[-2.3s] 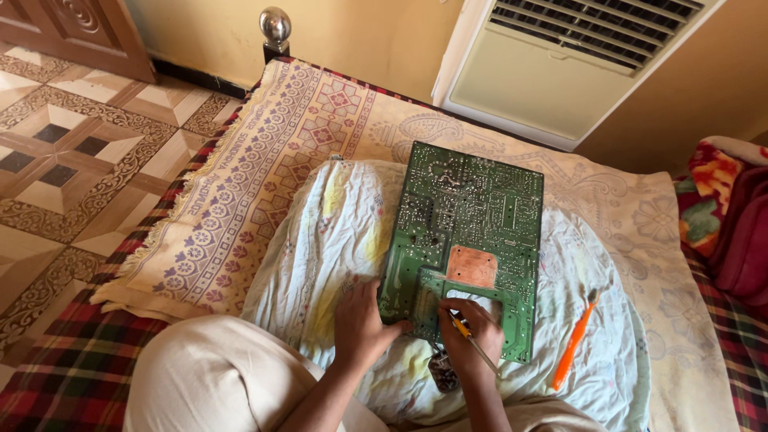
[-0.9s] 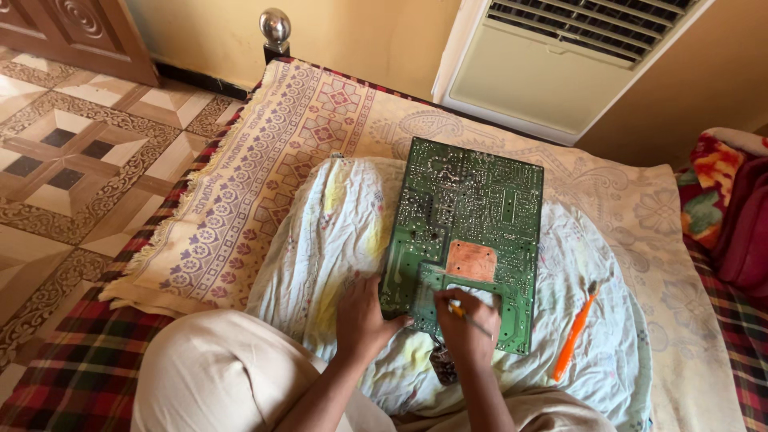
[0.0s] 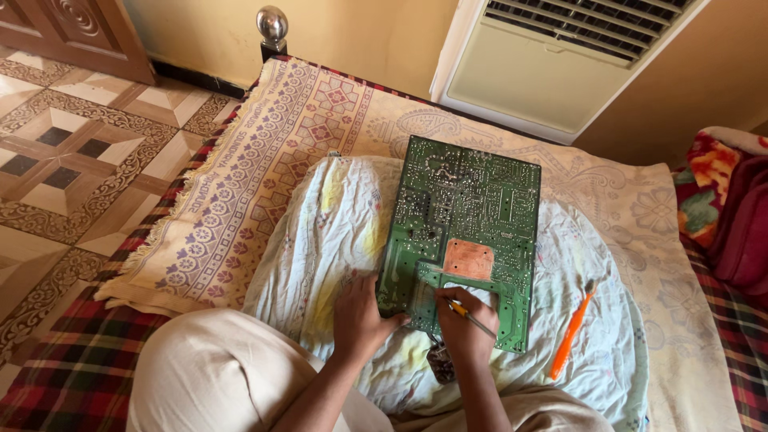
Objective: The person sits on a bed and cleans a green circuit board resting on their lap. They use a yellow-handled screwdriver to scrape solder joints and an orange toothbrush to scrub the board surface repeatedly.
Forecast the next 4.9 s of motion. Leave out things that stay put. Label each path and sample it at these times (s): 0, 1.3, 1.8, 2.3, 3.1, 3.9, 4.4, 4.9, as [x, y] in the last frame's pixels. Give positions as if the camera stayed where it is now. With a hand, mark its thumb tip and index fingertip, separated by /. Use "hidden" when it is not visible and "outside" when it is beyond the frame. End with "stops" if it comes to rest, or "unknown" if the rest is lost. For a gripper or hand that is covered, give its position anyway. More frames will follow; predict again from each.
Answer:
yellow-handled screwdriver: [460, 310] [465, 320] [457, 308] [469, 310] [481, 302] [502, 314] [484, 301] [598, 324]
green circuit board: [462, 239] [452, 239] [457, 239] [467, 237] [475, 235] stops
left hand: [409, 319]/[375, 276] [395, 318]/[367, 276] [396, 319]/[366, 276] [411, 317]/[381, 275] [418, 316]/[388, 276] stops
right hand: [442, 296]/[443, 292] [431, 311]/[433, 309] [434, 302]/[435, 297] [445, 306]/[447, 305] [454, 293]/[457, 294] [465, 306]/[463, 293] [468, 304]/[469, 297] [579, 320]/[596, 314]

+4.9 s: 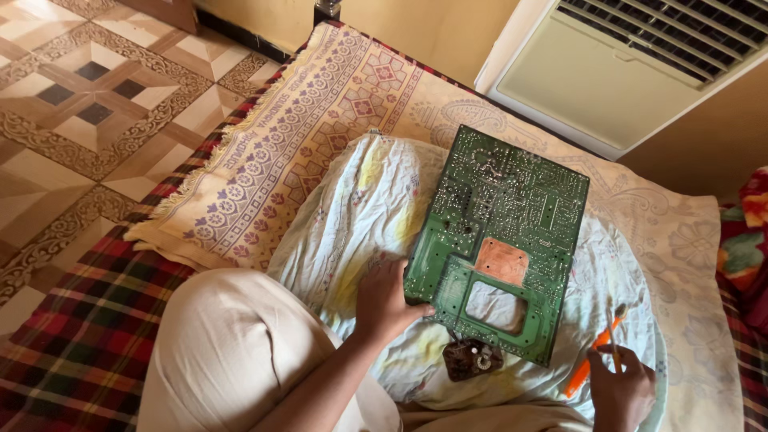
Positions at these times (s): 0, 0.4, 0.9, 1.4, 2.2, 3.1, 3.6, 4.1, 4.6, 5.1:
yellow-handled screwdriver: [610, 350] [581, 347] hidden hidden hidden hidden hidden hidden hidden hidden
orange toothbrush: [595, 352] [591, 326] [484, 324] [461, 339] [490, 313] [515, 328] [570, 335] [579, 351] stops
green circuit board: [499, 239] [487, 239] [478, 238] [477, 236] [477, 238] [474, 235] [477, 237] [489, 240] [499, 241] [498, 241]
left hand: [434, 312]/[406, 265] [416, 308]/[393, 262] [405, 305]/[385, 260] [405, 305]/[383, 260] [404, 305]/[382, 258] [403, 305]/[379, 257] [406, 304]/[384, 258] [421, 311]/[394, 260] [428, 317]/[406, 267] [425, 316]/[403, 265]
right hand: [590, 342]/[609, 339] [570, 342]/[580, 332] [469, 349]/[466, 332] [465, 359]/[463, 337] [475, 339]/[475, 316] [512, 352]/[500, 341] [556, 352]/[569, 331] [471, 336]/[460, 307] [483, 354]/[471, 316] [480, 353]/[469, 318]

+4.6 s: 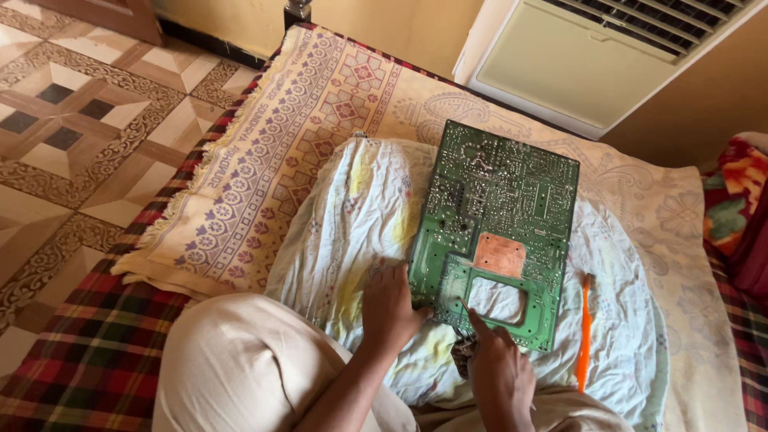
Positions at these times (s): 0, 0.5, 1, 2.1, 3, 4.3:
yellow-handled screwdriver: hidden hidden hidden hidden [456, 287] [467, 304]
right hand: [489, 344]/[474, 308] [487, 343]/[473, 310] [482, 338]/[469, 303] [474, 339]/[464, 304] [476, 319]/[459, 286] [481, 330]/[469, 299]

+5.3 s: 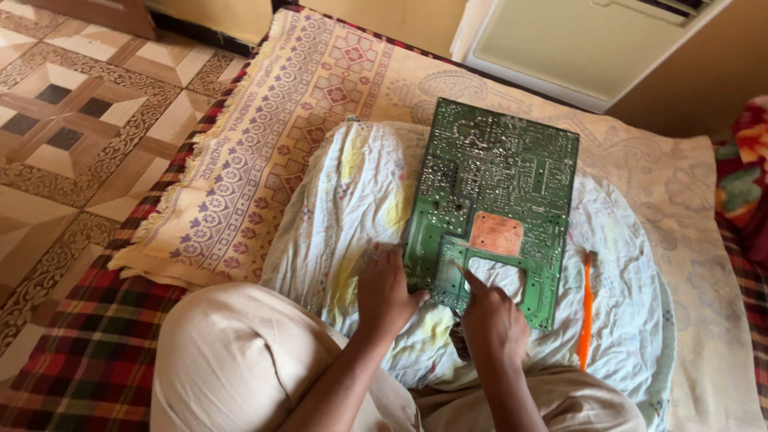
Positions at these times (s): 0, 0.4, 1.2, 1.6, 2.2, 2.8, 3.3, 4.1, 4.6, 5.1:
yellow-handled screwdriver: [463, 272] [464, 281] [462, 271] [463, 275] [462, 253] [464, 259] [471, 257] hidden hidden hidden
right hand: [479, 294]/[467, 273] [477, 302]/[468, 280] [477, 293]/[467, 276] [476, 298]/[466, 278] [484, 279]/[469, 260] [477, 284]/[467, 261] [486, 278]/[476, 261] [484, 288]/[478, 273] [486, 290]/[480, 276] [487, 303]/[480, 286]

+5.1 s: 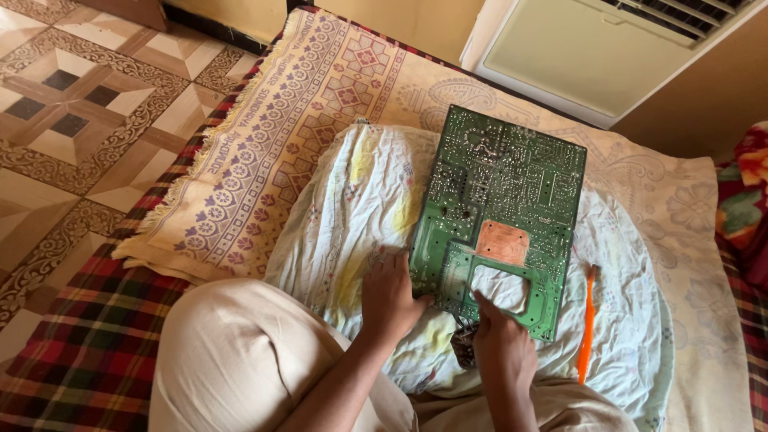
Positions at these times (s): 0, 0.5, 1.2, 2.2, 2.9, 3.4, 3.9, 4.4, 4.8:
yellow-handled screwdriver: hidden hidden [461, 268] [463, 278] [457, 265] [452, 256] [455, 260] [447, 252] [449, 288]
green circuit board: [499, 220] [499, 219] [498, 221] [498, 220] [494, 221] [497, 222] [497, 222] [490, 222] [481, 222]
left hand: [432, 302]/[406, 258] [430, 301]/[405, 257] [435, 302]/[406, 260] [431, 302]/[404, 255] [426, 299]/[401, 254] [431, 304]/[405, 260] [431, 302]/[404, 258] [421, 303]/[396, 255] [409, 300]/[388, 253]
right hand: [486, 312]/[478, 295] [478, 326]/[472, 303] [473, 290]/[466, 275] [478, 304]/[470, 284] [469, 306]/[460, 282] [469, 280]/[455, 257] [469, 283]/[458, 264] [463, 277]/[451, 252] [445, 299]/[434, 275]

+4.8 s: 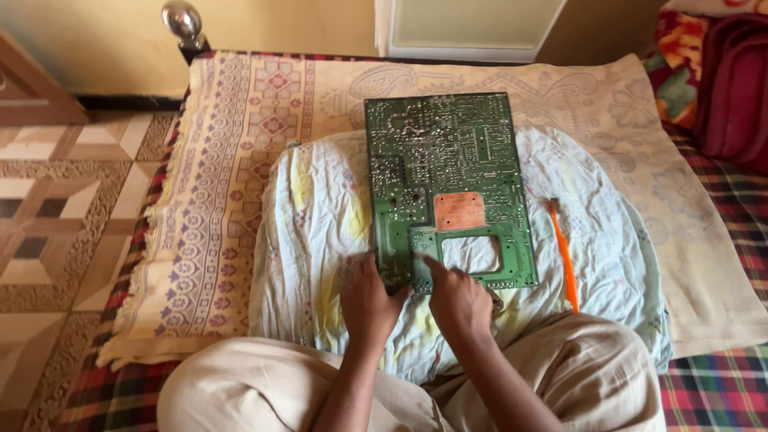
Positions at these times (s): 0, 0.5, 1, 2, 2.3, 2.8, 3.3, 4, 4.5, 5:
yellow-handled screwdriver: [441, 266] [459, 315] [485, 308] [461, 291] [450, 297] [453, 293] [452, 280] [463, 291] [462, 292] [557, 249]
left hand: [410, 291]/[374, 255] [410, 291]/[372, 253] [405, 291]/[370, 255] [393, 293]/[357, 256] [391, 294]/[360, 259] [399, 293]/[366, 257] [407, 293]/[369, 259] stops
right hand: [441, 277]/[424, 259] [457, 295]/[433, 277] [469, 303]/[461, 284] [439, 286]/[439, 278] [434, 291]/[431, 280] [438, 282]/[440, 277] [434, 272]/[441, 269] [440, 283]/[450, 286] [440, 284]/[447, 286] [536, 239]/[543, 237]

